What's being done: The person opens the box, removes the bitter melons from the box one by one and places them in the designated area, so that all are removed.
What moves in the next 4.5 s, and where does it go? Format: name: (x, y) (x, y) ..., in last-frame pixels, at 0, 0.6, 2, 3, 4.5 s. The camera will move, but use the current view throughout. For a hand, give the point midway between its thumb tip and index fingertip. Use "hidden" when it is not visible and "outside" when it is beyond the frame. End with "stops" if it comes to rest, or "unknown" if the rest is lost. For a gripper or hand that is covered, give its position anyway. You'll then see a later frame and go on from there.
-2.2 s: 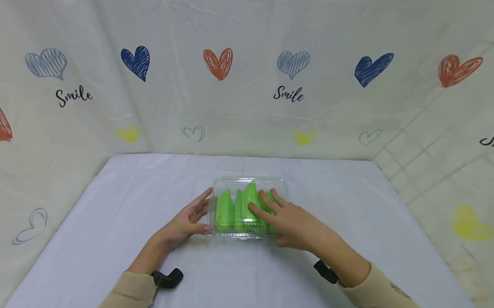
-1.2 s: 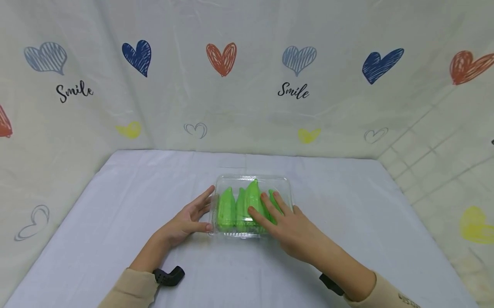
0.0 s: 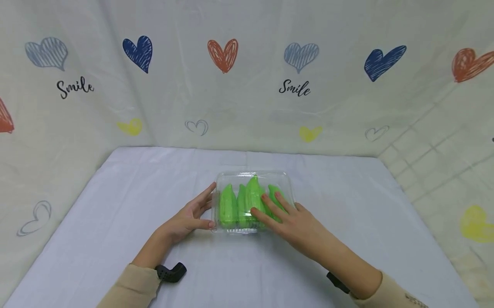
right hand: (278, 219) (274, 216) (272, 215) (261, 209) (273, 181)

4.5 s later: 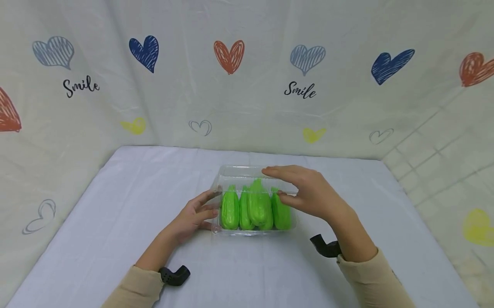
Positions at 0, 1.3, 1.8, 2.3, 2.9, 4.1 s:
right hand: (279, 184) (303, 163) (307, 159) (307, 159) (305, 161) (302, 165)

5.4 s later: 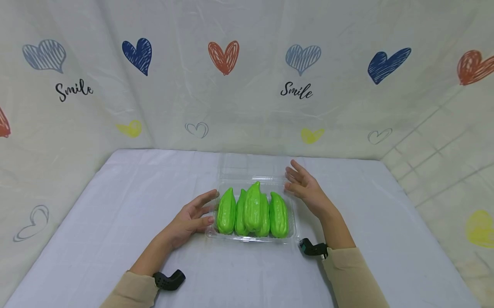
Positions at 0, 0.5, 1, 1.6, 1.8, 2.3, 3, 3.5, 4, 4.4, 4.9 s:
green bitter melon: (253, 206) (253, 206) (253, 206) (253, 206) (253, 206) (253, 206) (254, 207) (254, 206) (255, 206) (257, 203) (267, 193)
right hand: (295, 173) (296, 174) (305, 166) (282, 174) (275, 179) (263, 189) (257, 198) (255, 203) (257, 203) (259, 201) (271, 191)

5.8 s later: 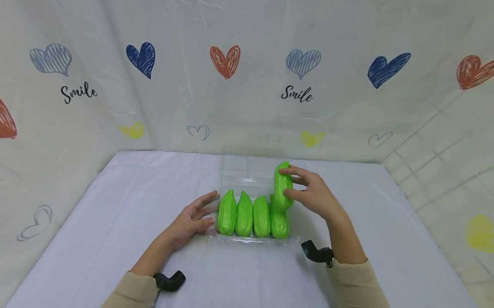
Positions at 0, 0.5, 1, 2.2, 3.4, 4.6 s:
green bitter melon: (283, 186) (292, 182) (300, 180) (306, 184) (303, 190) (299, 188)
right hand: (289, 184) (298, 180) (307, 177) (312, 180) (310, 186) (311, 178)

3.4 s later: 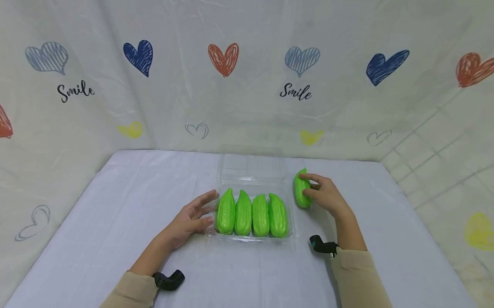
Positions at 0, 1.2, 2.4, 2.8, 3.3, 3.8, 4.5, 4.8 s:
right hand: (309, 185) (310, 176) (286, 178) (275, 185) (268, 190) (261, 196) (254, 212) (252, 214)

